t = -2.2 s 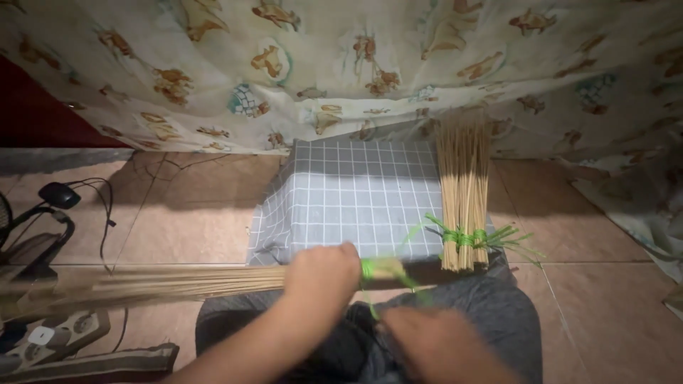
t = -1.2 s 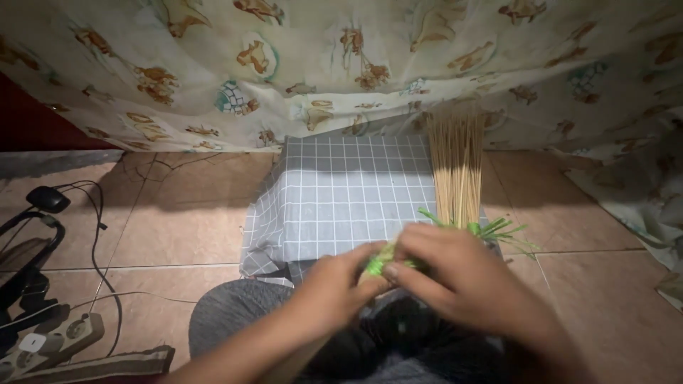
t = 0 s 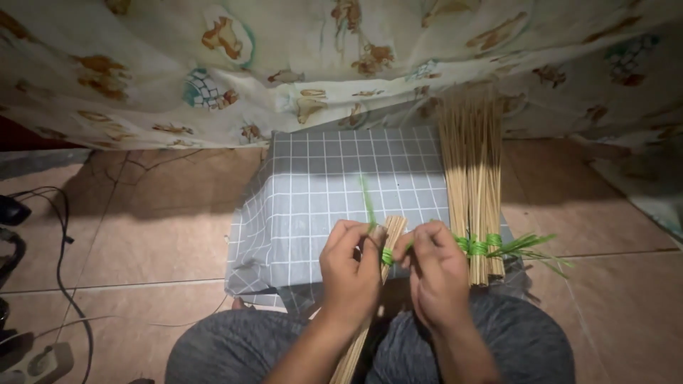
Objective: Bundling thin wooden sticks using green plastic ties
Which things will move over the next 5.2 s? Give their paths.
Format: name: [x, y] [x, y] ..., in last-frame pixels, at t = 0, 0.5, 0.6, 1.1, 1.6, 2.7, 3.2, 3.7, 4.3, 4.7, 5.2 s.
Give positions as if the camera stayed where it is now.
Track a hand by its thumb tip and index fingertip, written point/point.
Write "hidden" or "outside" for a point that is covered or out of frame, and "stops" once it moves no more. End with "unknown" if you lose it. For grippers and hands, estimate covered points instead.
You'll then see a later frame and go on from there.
bundle of thin wooden sticks: [350, 357] outside outside [342, 359] [341, 350] [344, 367] [344, 367] [336, 363] [339, 354] [337, 354] [334, 349]
green plastic tie: [385, 254] [378, 261] [382, 275] [395, 295] [393, 278] [392, 260] [384, 252] [379, 250] [378, 256] [356, 251] [364, 261]
left hand: [376, 237]/[384, 234] [395, 253]/[392, 244] [404, 259]/[401, 249] [392, 237]/[382, 237] [366, 236]/[364, 260] [391, 270]/[389, 262] [374, 256]/[377, 239] [370, 258]/[374, 242] [370, 253]/[377, 260] [373, 250]/[374, 257] [352, 241]/[358, 231]
right hand: [419, 236]/[414, 239] [381, 264]/[377, 226] [371, 261]/[366, 239] [379, 272]/[375, 272] [374, 266]/[374, 259] [393, 245]/[388, 225] [407, 250]/[460, 201] [387, 265]/[383, 255] [382, 269]/[385, 248] [387, 262]/[387, 255] [400, 269]/[403, 290]

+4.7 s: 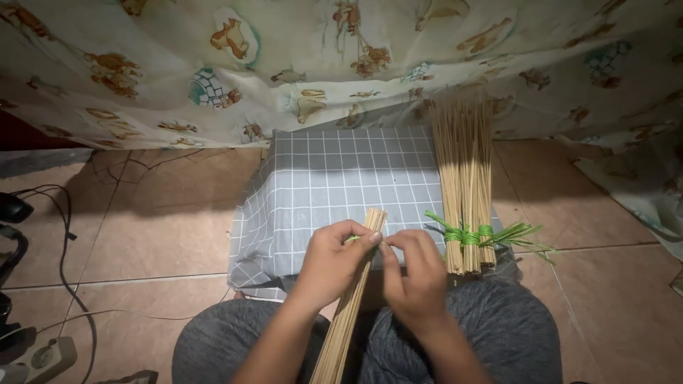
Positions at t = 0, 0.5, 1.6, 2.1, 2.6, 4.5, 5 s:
bundle of thin wooden sticks: [339, 336] [337, 330] [515, 165] [494, 181] [478, 178] stops
green plastic tie: [357, 239] [365, 248] hidden [495, 235] [487, 226] [487, 226] [488, 220]
left hand: [373, 239]/[374, 246] [353, 230]/[359, 221] [287, 204]/[290, 188] [327, 236]/[340, 216] [356, 233]/[366, 221] unknown
right hand: [387, 250]/[386, 243] [399, 257]/[401, 276] [543, 247]/[548, 234] [489, 217]/[502, 198] [423, 255]/[417, 224] [503, 217]/[516, 205] [469, 234]/[505, 205]

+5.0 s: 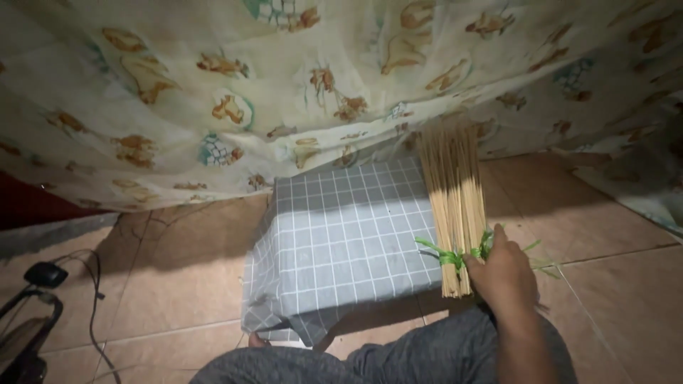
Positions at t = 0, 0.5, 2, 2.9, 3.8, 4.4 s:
bundle of thin wooden sticks: [472, 203] [466, 207] [285, 212] [270, 230] [289, 232] [273, 234]
green plastic tie: [483, 245] [480, 272] [343, 315] [340, 299] [339, 314] [346, 311]
right hand: [470, 260]/[501, 229] [472, 288]/[500, 238] [365, 324]/[364, 324] [375, 313]/[367, 299] [385, 301]/[379, 298] [468, 250]/[425, 230]

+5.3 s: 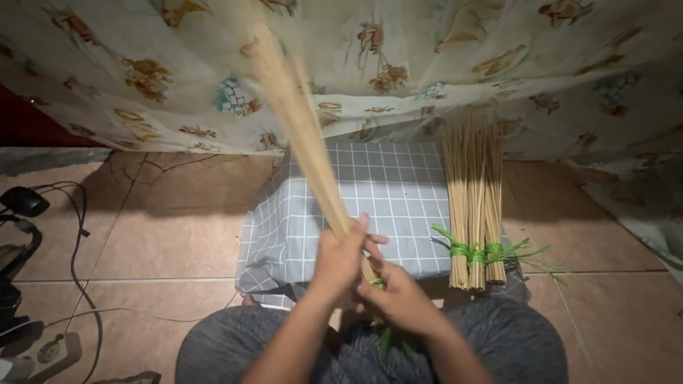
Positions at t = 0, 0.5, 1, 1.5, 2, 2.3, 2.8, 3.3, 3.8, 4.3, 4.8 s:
bundle of thin wooden sticks: [320, 181] [253, 182] [308, 181] [331, 208] [322, 218] [326, 220] [323, 214] [327, 215] [336, 219] [312, 185] [312, 185]
green plastic tie: [381, 293] [437, 221] [414, 210] stops
bundle of thin wooden sticks: [492, 201] [492, 201] [492, 201] [492, 201] [492, 201] [492, 201] [492, 201] [492, 201] [492, 201] [506, 209] [510, 206]
green plastic tie: [494, 253] [494, 253] [494, 253] [494, 253] [494, 253] [494, 253] [494, 253] [494, 253] [494, 253] [511, 253] [518, 247]
left hand: [362, 218]/[372, 248] [300, 195]/[317, 222] [354, 210]/[375, 221] [339, 227]/[324, 208] [307, 223]/[300, 207] [311, 221]/[298, 217] [310, 219]/[303, 202] [303, 214]/[294, 200] [305, 214]/[296, 204] [318, 214]/[305, 206] [330, 220]/[316, 211]
right hand: [357, 286]/[351, 284] [427, 198]/[428, 198] [369, 278]/[363, 254] [338, 265]/[329, 265] [352, 261]/[359, 237] [348, 249]/[364, 231] [334, 257]/[334, 235] [341, 256]/[343, 239] [527, 250]/[541, 246] [497, 263]/[518, 251] [506, 262]/[520, 243]

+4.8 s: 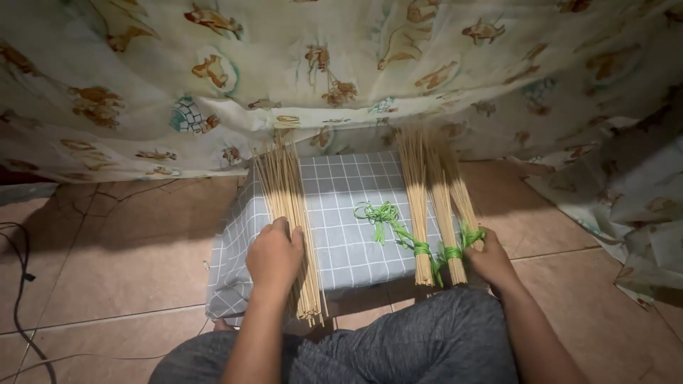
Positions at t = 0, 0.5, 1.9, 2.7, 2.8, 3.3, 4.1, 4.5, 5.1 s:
bundle of thin wooden sticks: [461, 201] [464, 193] [259, 201] [249, 195] [247, 191] [212, 192] [272, 196] [264, 195] [253, 188]
green plastic tie: [472, 237] [477, 231] [350, 286] [309, 295] [311, 290] [308, 276] [324, 284] [320, 291] [299, 278]
left hand: [296, 230]/[283, 223] [295, 231]/[283, 227] [293, 236]/[312, 210] [304, 235]/[304, 211] [306, 234]/[303, 211] [284, 224]/[274, 217] [306, 232]/[304, 214] [310, 229]/[311, 206] [297, 222]/[292, 203]
right hand: [465, 253]/[476, 233] [463, 241]/[484, 224] [349, 303]/[387, 234] [329, 304]/[324, 289] [332, 297]/[331, 292] [310, 323]/[305, 317] [348, 279]/[338, 269] [397, 259]/[352, 276] [350, 358]/[330, 348]

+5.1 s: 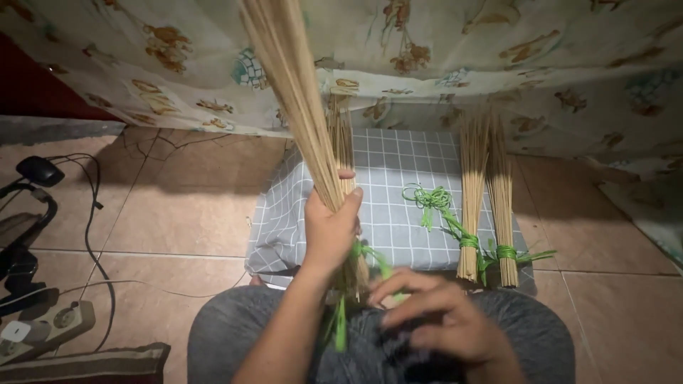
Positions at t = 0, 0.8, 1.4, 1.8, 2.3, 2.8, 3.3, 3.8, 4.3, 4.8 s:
bundle of thin wooden sticks: [344, 155] [344, 155] [344, 155] [344, 155] [344, 155] [344, 155] [344, 155] [347, 191] [344, 191] [346, 185]
bundle of thin wooden sticks: [317, 155] [303, 157] [319, 155] [326, 151] [269, 155] [354, 167] [398, 201] [372, 203] [370, 198] [374, 193]
green plastic tie: [359, 254] [371, 257] [384, 269] [389, 273] [483, 205] [458, 190] stops
left hand: [356, 197]/[352, 176] [363, 199]/[361, 190] [371, 198]/[371, 201] [375, 198]/[378, 203] [329, 179]/[333, 190] [397, 208]/[401, 234] [360, 206]/[339, 191] [355, 223]/[334, 209] [358, 233]/[348, 219] [382, 229]/[369, 203]
right hand: [407, 345]/[385, 331] [403, 258]/[399, 258] [371, 282]/[363, 257] [369, 277]/[361, 261] [483, 157]/[482, 158] [355, 283]/[362, 241] [391, 252]/[386, 242] [378, 236]/[393, 217] [373, 239]/[375, 214] [393, 236]/[396, 205]

